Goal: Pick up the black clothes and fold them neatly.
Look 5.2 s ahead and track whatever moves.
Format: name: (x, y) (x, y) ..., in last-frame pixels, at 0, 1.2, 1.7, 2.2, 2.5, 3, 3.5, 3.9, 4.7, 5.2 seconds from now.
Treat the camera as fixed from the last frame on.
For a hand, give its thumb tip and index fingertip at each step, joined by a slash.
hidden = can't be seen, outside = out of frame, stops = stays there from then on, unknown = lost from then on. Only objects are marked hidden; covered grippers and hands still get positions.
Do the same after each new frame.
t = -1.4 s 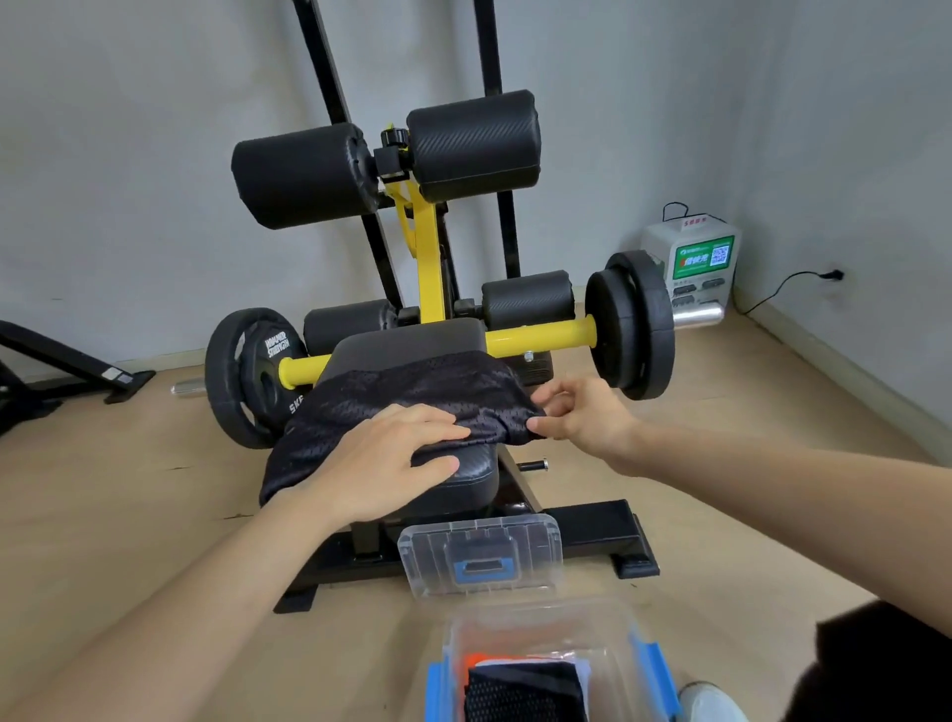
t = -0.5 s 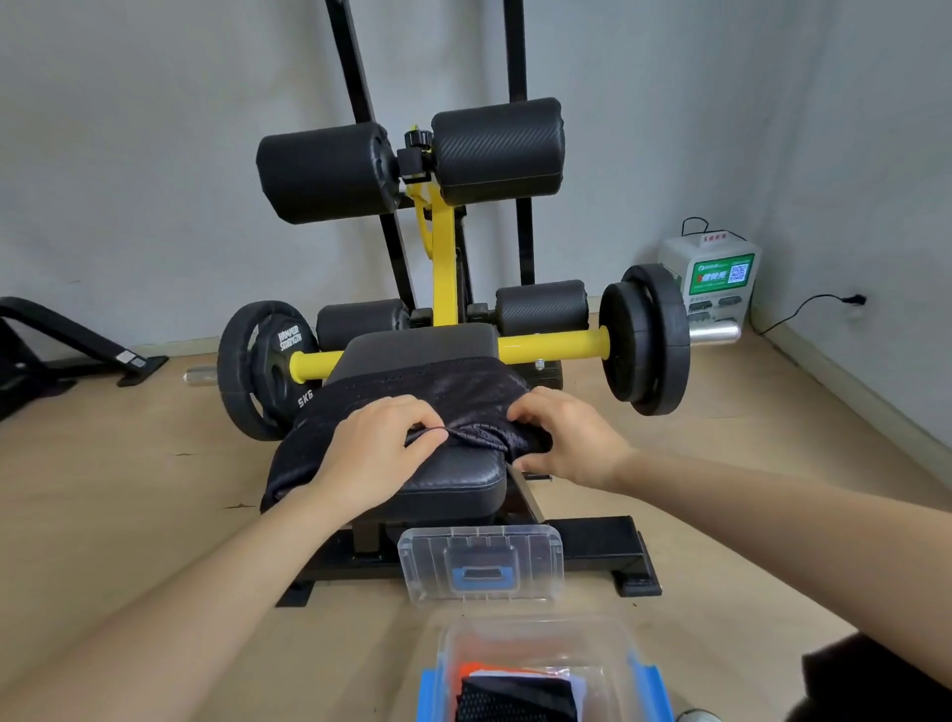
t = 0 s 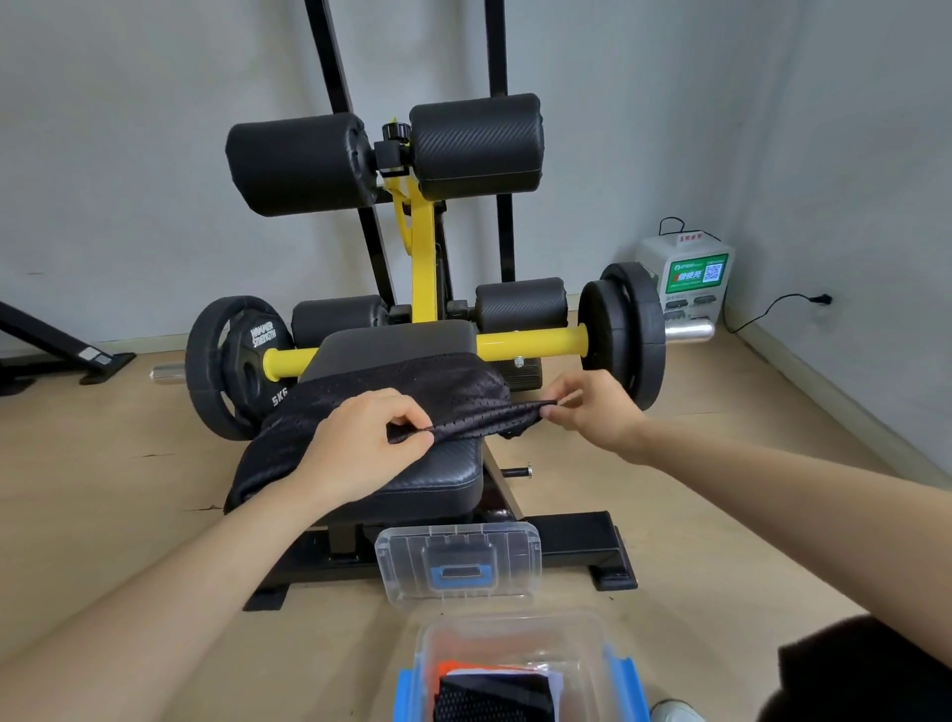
black mesh garment: (390, 399) (390, 409) (430, 400) (433, 398) (391, 409) (370, 421) (374, 421) (373, 420) (324, 438) (359, 418)
left hand: (429, 430)/(432, 429) (513, 428)/(520, 405) (508, 467)/(507, 406) (438, 459)/(428, 402) (373, 471)/(364, 409) (295, 469)/(281, 442) (222, 469)/(232, 466) (237, 462)/(241, 432) (248, 488)/(262, 460) (298, 444)/(308, 431)
right hand: (543, 411)/(548, 411) (527, 391)/(526, 362) (633, 356)/(617, 325) (560, 311)/(548, 275) (442, 348)/(424, 311) (425, 381)/(407, 345) (420, 386)/(402, 347) (416, 373)/(400, 334) (298, 413)/(289, 360) (432, 443)/(416, 415)

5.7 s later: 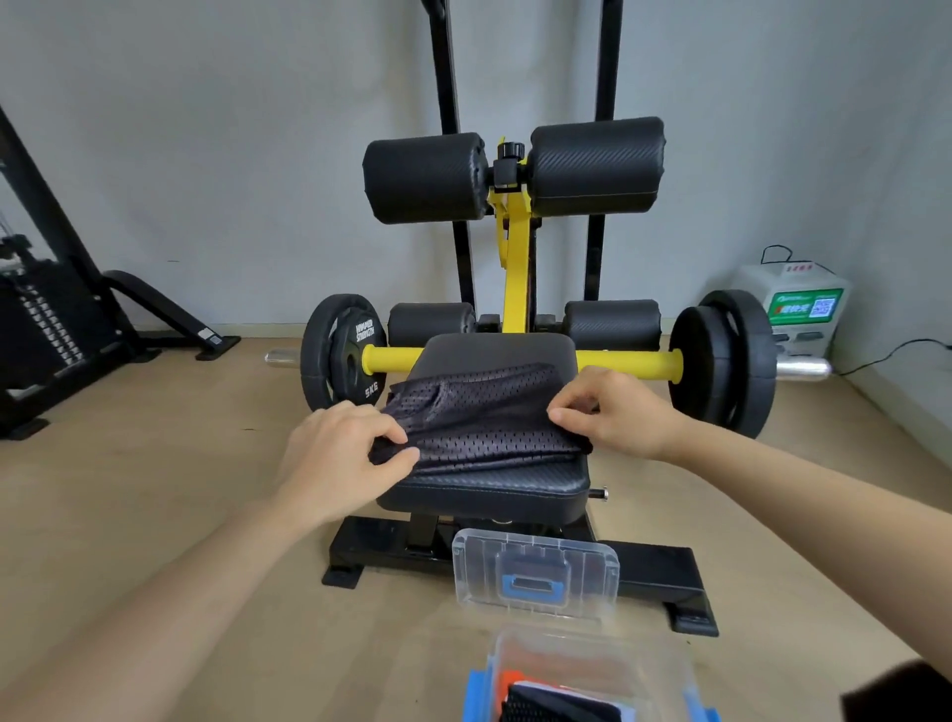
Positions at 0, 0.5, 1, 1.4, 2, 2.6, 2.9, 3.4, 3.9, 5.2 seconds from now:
black mesh garment: (480, 420) (501, 416) (535, 411) (496, 419) (448, 431) (458, 426) (455, 430) (467, 430) (478, 447) (554, 603)
left hand: (415, 444)/(406, 443) (484, 434)/(478, 401) (515, 457)/(510, 408) (461, 446)/(464, 416) (413, 455)/(421, 441) (428, 442)/(443, 428) (432, 503)/(443, 450) (492, 476)/(489, 457) (458, 416)/(442, 417) (512, 579)/(484, 569)
right hand: (552, 414)/(549, 420) (546, 430)/(542, 390) (610, 409)/(593, 364) (532, 396)/(511, 338) (468, 445)/(441, 384) (497, 454)/(484, 412) (481, 473)/(476, 418) (515, 488)/(492, 446) (500, 450)/(528, 419) (610, 612)/(603, 572)

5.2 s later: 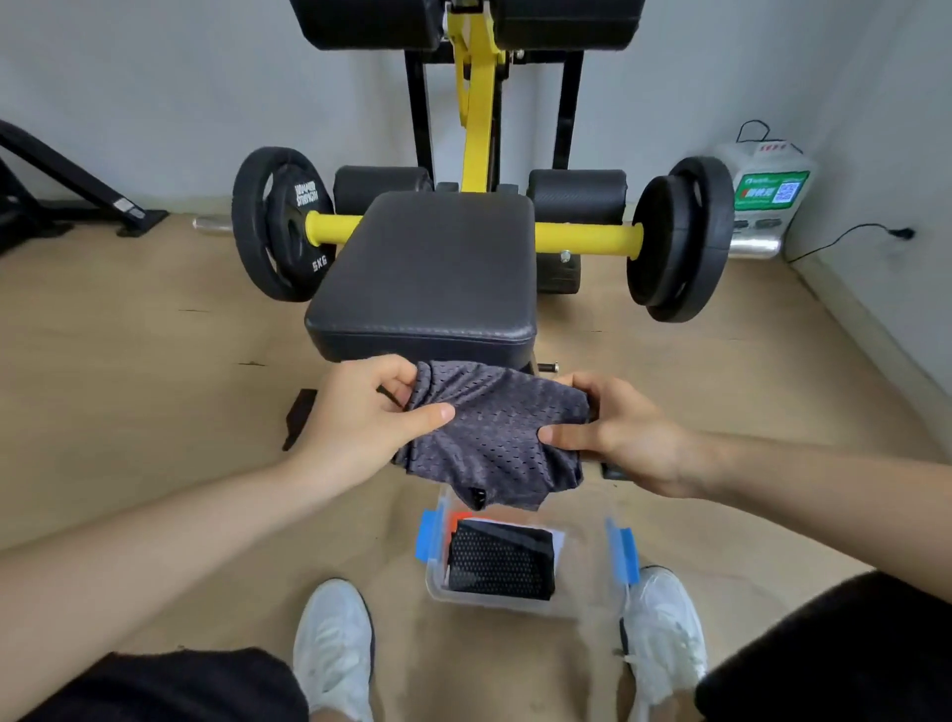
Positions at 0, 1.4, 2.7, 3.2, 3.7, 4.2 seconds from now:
black mesh garment: (494, 432) (501, 551) (508, 556) stops
clear plastic lid with blue handle: hidden (482, 433) (518, 492) (520, 539) (523, 537) (527, 536)
left hand: (454, 411)/(427, 403) (480, 584)/(457, 520) (491, 534)/(492, 484) (486, 623)/(502, 564) (447, 543)/(424, 502) (451, 547)/(435, 552)
right hand: (545, 440)/(543, 410) (535, 435)/(537, 407) (570, 526)/(574, 515) (588, 583)/(581, 567) (601, 553)/(643, 529) (608, 556)/(633, 545)

